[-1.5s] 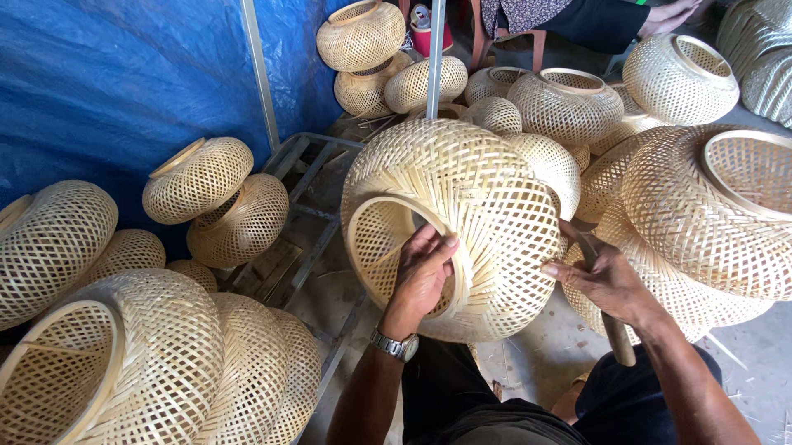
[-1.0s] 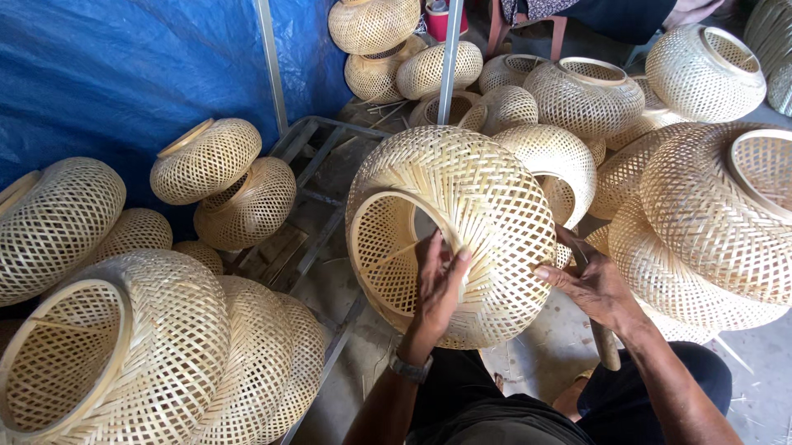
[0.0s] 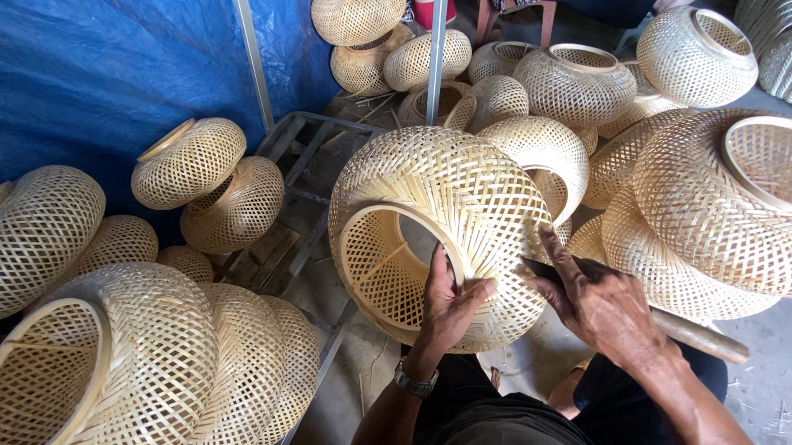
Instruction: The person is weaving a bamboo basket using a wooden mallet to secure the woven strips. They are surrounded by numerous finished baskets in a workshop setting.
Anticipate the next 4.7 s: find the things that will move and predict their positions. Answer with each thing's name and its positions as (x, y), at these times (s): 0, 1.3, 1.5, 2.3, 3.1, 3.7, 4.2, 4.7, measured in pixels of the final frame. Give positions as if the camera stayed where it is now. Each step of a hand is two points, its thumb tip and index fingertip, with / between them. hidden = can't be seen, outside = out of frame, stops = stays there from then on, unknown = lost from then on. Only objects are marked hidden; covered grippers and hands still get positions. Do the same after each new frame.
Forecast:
wooden-handled knife tool: (653, 319) (643, 319) (649, 327) (668, 301) (709, 335) (648, 310) (644, 313) (641, 315)
left hand: (489, 282)/(455, 233) (487, 282)/(454, 232) (486, 283)/(451, 233) (477, 288)/(448, 239) (460, 284)/(443, 232) (483, 281)/(456, 230) stops
right hand: (535, 287)/(546, 226) (544, 286)/(524, 264) (548, 272)/(540, 248) (535, 287)/(528, 228) (595, 241)/(599, 209) (529, 296)/(522, 236) (537, 285)/(499, 250) (584, 227)/(583, 202)

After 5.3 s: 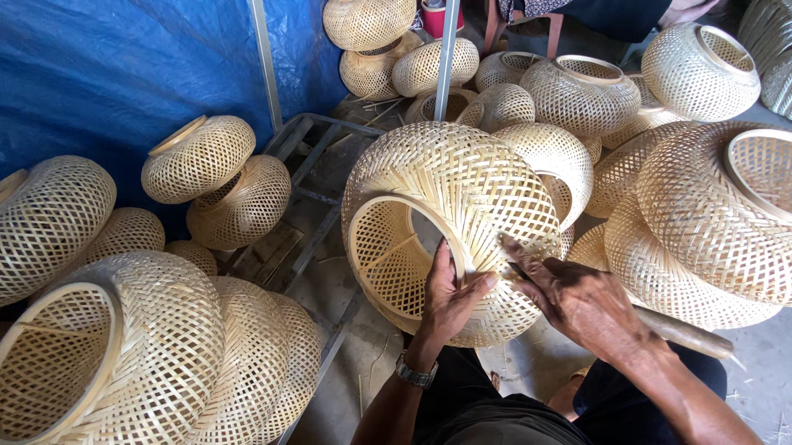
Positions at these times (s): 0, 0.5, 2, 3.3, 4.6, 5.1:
wooden-handled knife tool: (639, 316) (654, 327) (703, 346) (652, 321) (595, 354) (611, 359)
right hand: (525, 293)/(516, 243) (545, 262)/(536, 240) (595, 236)/(592, 208) (539, 287)/(539, 231) (505, 304)/(497, 285) (509, 287)/(515, 244)

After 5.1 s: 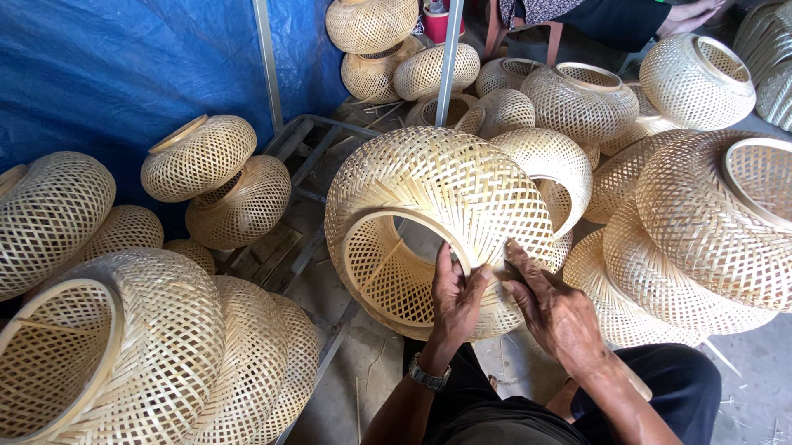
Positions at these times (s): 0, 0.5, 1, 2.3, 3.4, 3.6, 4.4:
wooden-handled knife tool: (609, 358) (609, 336) hidden (665, 310) (598, 297) (597, 296) hidden
left hand: (486, 269)/(454, 233) (484, 269)/(453, 232) (487, 274)/(453, 233) (471, 269)/(455, 235) (468, 265)/(441, 232) (468, 264)/(441, 231) (460, 256)/(436, 227)
right hand: (509, 287)/(516, 245) (530, 288)/(515, 264) (561, 274)/(575, 232) (567, 263)/(542, 241) (489, 282)/(482, 228) (490, 280)/(478, 237) (509, 274)/(512, 221)

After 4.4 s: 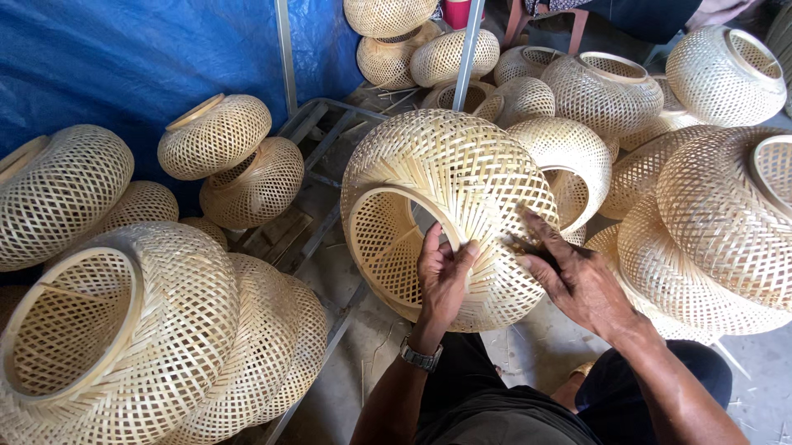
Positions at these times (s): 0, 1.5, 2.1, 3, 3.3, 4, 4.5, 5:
wooden-handled knife tool: hidden (608, 264) (603, 282) (594, 306) (598, 318) (624, 282) (613, 271) (620, 284)
left hand: (473, 246)/(449, 217) (481, 246)/(465, 219) (483, 255)/(460, 217) (491, 255)/(467, 228) (486, 252)/(471, 240) (495, 246)/(489, 227) (492, 247)/(488, 226) (492, 256)/(480, 227)
right hand: (523, 265)/(528, 212) (513, 279)/(487, 252) (526, 264)/(515, 234) (539, 263)/(558, 216) (546, 270)/(563, 227) (523, 288)/(505, 262) (516, 288)/(497, 253) (561, 241)/(567, 217)

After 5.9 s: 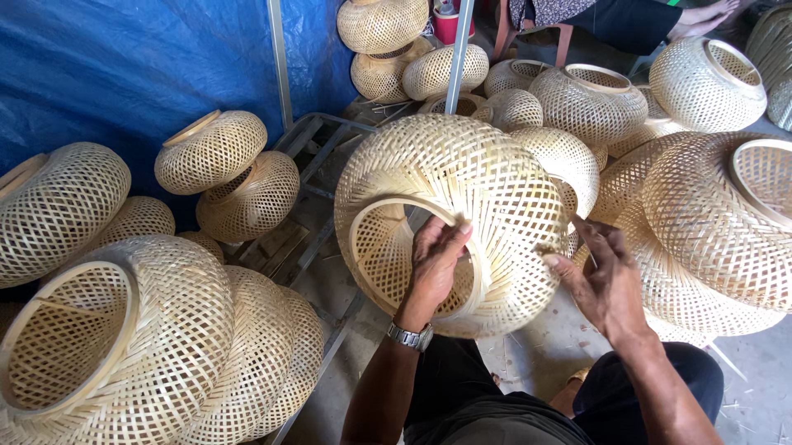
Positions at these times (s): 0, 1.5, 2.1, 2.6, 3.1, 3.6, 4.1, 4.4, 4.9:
wooden-handled knife tool: (592, 257) (633, 267) (615, 250) (620, 258) (611, 250) (601, 251) (648, 270) (636, 274) (631, 280)
left hand: (465, 229)/(468, 212) (501, 262)/(488, 240) (501, 270)/(489, 239) (498, 266)/(487, 243) (493, 268)/(487, 242) (490, 271)/(488, 246) (498, 262)/(492, 245) stops
right hand: (548, 267)/(574, 229) (530, 274)/(513, 260) (535, 277)/(501, 254) (517, 275)/(501, 248) (516, 284)/(496, 247) (509, 285)/(490, 253) (531, 259)/(514, 220) (518, 274)/(513, 236) (526, 272)/(517, 256)

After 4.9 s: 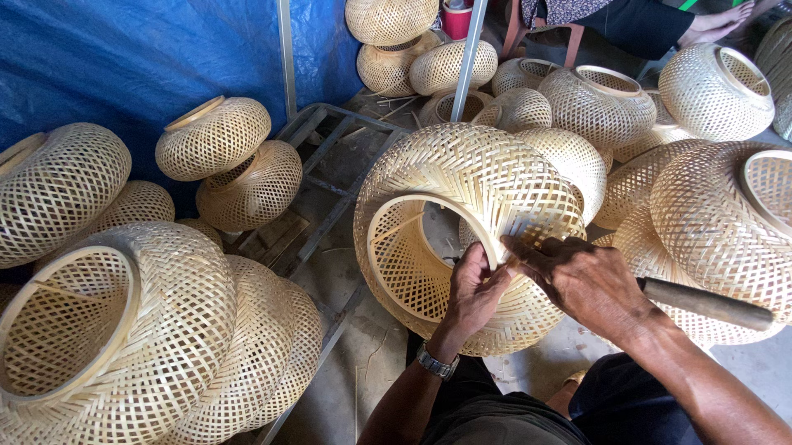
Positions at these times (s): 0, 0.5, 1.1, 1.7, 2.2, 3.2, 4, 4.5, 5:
round woven bamboo basket: (468, 237) (469, 239) (466, 239) (473, 244) (482, 252) (481, 236) (478, 240) (481, 245) (507, 227)
wooden-handled knife tool: (646, 287) (656, 285) (654, 281) (643, 226) (630, 325) (631, 307) (577, 277) (577, 281) (666, 325)
left hand: (514, 267)/(509, 248) (513, 269)/(507, 252) (508, 267)/(503, 251) (507, 275)/(497, 247) (496, 246)/(482, 230) (501, 261)/(486, 242) (514, 281)/(498, 265) (489, 251)/(478, 249) (492, 218)/(487, 219)
right hand: (538, 275)/(530, 259) (540, 272)/(520, 241) (576, 262)/(530, 254) (609, 213)/(606, 209) (585, 273)/(592, 242) (583, 264)/(599, 239) (538, 277)/(543, 250) (541, 286)/(545, 260) (618, 290)/(628, 272)

